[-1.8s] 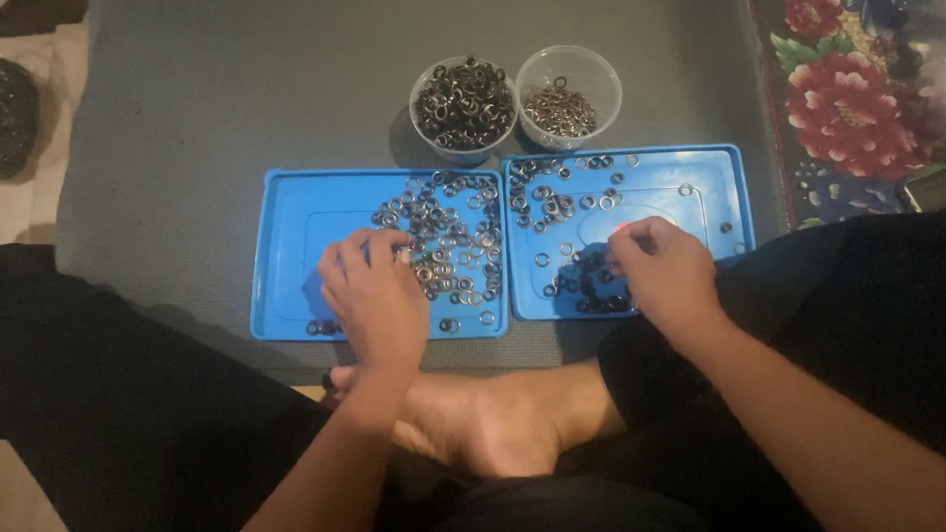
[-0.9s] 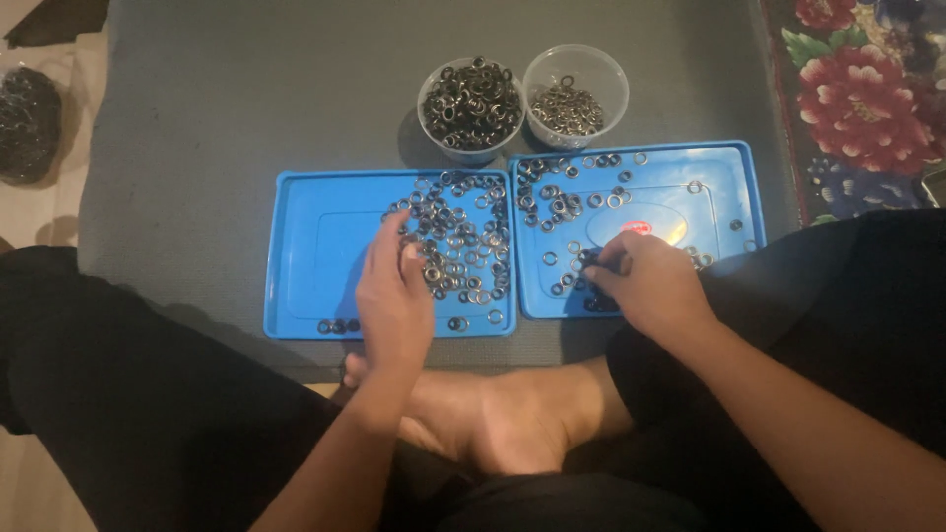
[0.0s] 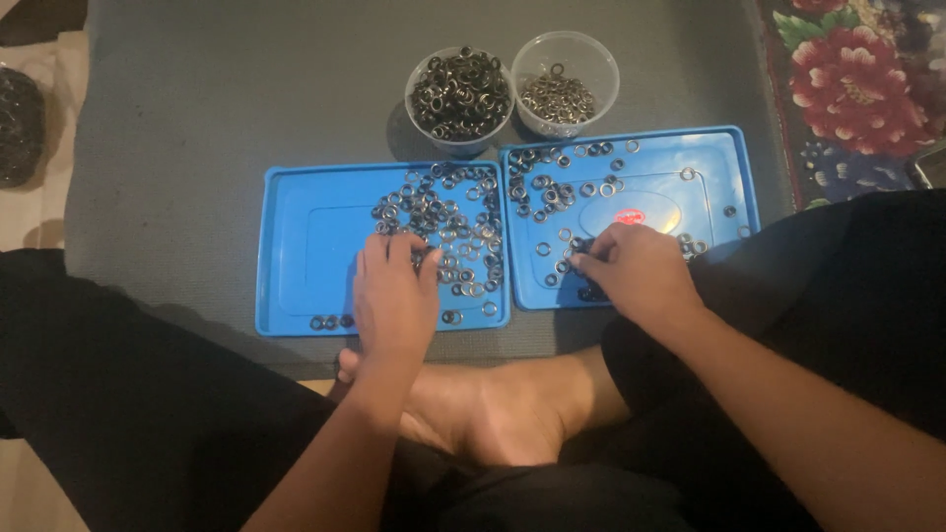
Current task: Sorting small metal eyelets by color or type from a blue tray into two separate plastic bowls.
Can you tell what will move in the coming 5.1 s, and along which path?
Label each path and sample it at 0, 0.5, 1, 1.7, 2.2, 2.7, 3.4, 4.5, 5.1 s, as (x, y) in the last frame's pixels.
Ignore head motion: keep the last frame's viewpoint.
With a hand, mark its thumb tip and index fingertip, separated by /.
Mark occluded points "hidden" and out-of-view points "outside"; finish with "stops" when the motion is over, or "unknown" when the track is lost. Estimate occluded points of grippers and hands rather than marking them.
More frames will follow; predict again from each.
handful of dark metal eyelets: hidden (365, 257) (389, 265) (413, 265) (401, 264) (389, 263) (426, 275) hidden hidden
left hand: (437, 255)/(419, 253) (372, 246)/(375, 246) (406, 244)/(410, 249) (440, 247)/(415, 244) (419, 247)/(409, 249) (401, 242)/(389, 241) (459, 270)/(430, 260) (467, 255)/(465, 261) (471, 256)/(452, 255)
right hand: (584, 260)/(600, 254) (621, 214)/(621, 211) (649, 198)/(652, 199) (598, 237)/(609, 237) (620, 212)/(621, 222) (590, 237)/(603, 231) (662, 185)/(650, 201) (651, 188)/(647, 198) (650, 188)/(649, 197)

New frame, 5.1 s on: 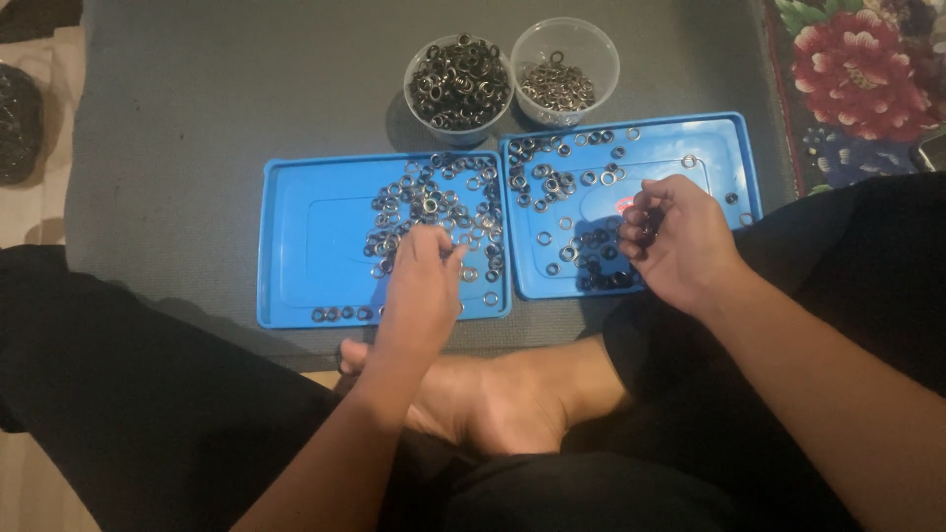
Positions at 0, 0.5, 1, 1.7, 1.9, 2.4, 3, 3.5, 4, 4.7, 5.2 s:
handful of dark metal eyelets: hidden hidden hidden hidden hidden hidden (422, 261) (426, 256) (430, 252) (411, 256) (398, 260)
left hand: (466, 253)/(446, 252) (432, 238)/(430, 213) (511, 286)/(492, 267) (443, 245)/(436, 236) (470, 245)/(472, 242) (511, 255)/(485, 247) (435, 248)/(423, 250) (422, 237)/(425, 242) (453, 248)/(429, 243) (447, 248)/(425, 248) (429, 236)/(413, 248)

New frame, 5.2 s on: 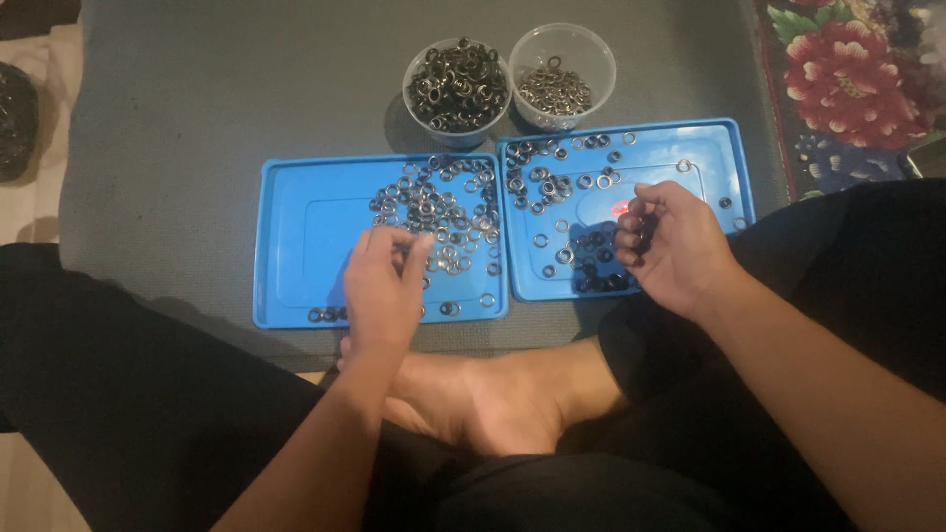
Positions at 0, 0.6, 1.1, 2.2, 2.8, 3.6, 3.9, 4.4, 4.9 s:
handful of dark metal eyelets: (399, 260) hidden hidden hidden (364, 261) hidden hidden (383, 256) (404, 264)
left hand: (430, 237)/(414, 249) (353, 241)/(367, 237) (450, 299)/(419, 282) (421, 294)/(385, 283) (395, 238)/(376, 248) (436, 235)/(395, 236) (430, 242)/(402, 248) (409, 234)/(397, 252) (436, 249)/(414, 255)
right hand: (639, 187)/(639, 200) (641, 188)/(642, 201) (642, 187)/(640, 198) (642, 184)/(642, 199) (568, 270)/(593, 255) (588, 240)/(603, 237) (592, 243)/(614, 239) (606, 218)/(605, 233) (653, 185)/(642, 204)

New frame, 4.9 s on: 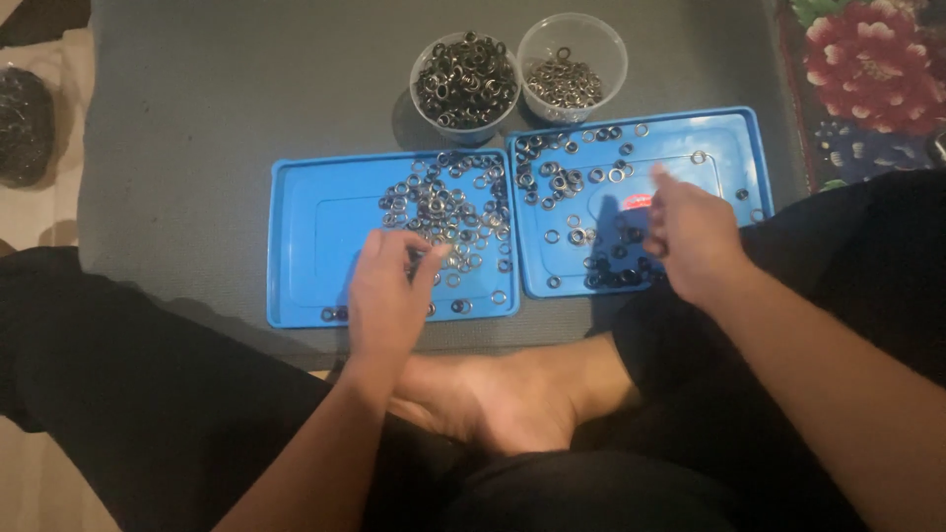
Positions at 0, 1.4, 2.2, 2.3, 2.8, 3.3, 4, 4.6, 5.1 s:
handful of dark metal eyelets: (412, 263) (432, 272) hidden hidden hidden hidden hidden hidden hidden
left hand: (445, 247)/(423, 253) (454, 266)/(440, 266) (432, 254)/(436, 248) (424, 255)/(438, 235) (469, 79)/(477, 39) (495, 66)/(480, 44) (431, 237)/(410, 199) (429, 244)/(408, 208) (436, 247)/(408, 209)
right hand: (666, 176)/(656, 197) (589, 216)/(602, 214) (553, 255)/(554, 248) (553, 256)/(563, 243) (571, 239)/(586, 237) (577, 238)/(588, 237) (463, 89)/(465, 81) (477, 42)/(456, 22) (641, 202)/(626, 181)

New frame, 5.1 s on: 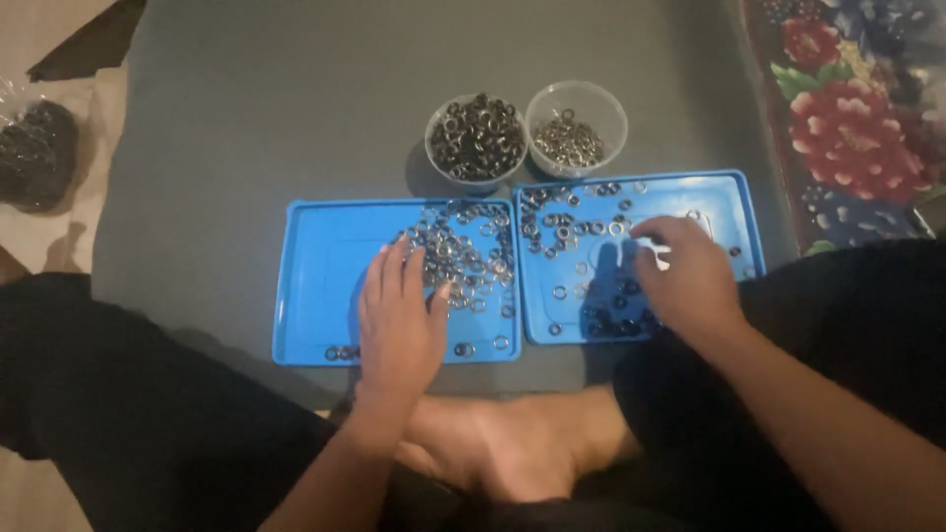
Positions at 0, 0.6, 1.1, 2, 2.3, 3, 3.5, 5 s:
small bunch of dark metal eyelets: hidden hidden (651, 255) (650, 251) (631, 248) (639, 261) (644, 271) hidden
small bunch of dark metal eyelets: hidden hidden (411, 282) (370, 285) (389, 285) hidden hidden hidden
left hand: (447, 290)/(421, 252) (439, 290)/(421, 262) (419, 289)/(417, 280) (379, 288)/(376, 271) (402, 282)/(400, 272) (420, 276)/(416, 278) (414, 279)/(417, 268) (383, 274)/(395, 272)
right hand: (648, 257)/(634, 236) (626, 260)/(626, 245) (637, 259)/(644, 253) (637, 251)/(632, 240) (607, 252)/(622, 243) (616, 255)/(631, 246) (624, 251)/(623, 252) (608, 225)/(613, 236)

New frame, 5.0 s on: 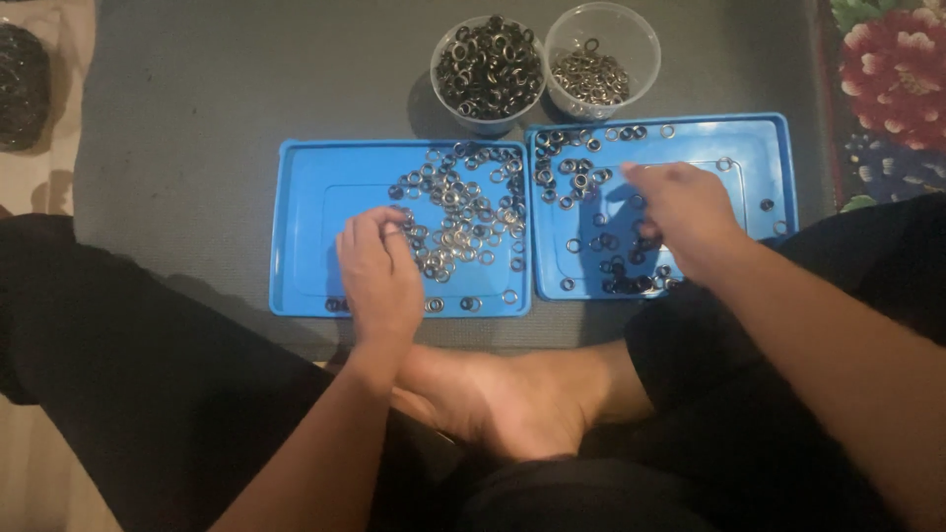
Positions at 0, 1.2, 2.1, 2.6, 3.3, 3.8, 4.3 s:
small bunch of dark metal eyelets: hidden (674, 228) (661, 223) (655, 221) (663, 220) (661, 228) (648, 211)
small bunch of dark metal eyelets: hidden hidden (423, 241) (425, 235) (428, 227) (435, 194) (415, 211)
left hand: (390, 223)/(402, 221) (453, 195)/(440, 195) (441, 230)/(430, 232) (460, 185)/(454, 177) (466, 219)/(443, 230) (455, 189)/(453, 189) (425, 196)/(426, 193)
right hand: (631, 171)/(636, 183) (647, 192)/(658, 201) (594, 176)/(594, 168) (652, 193)/(641, 201) (666, 198)/(644, 200) (647, 179)/(639, 206) (625, 214)/(642, 200)

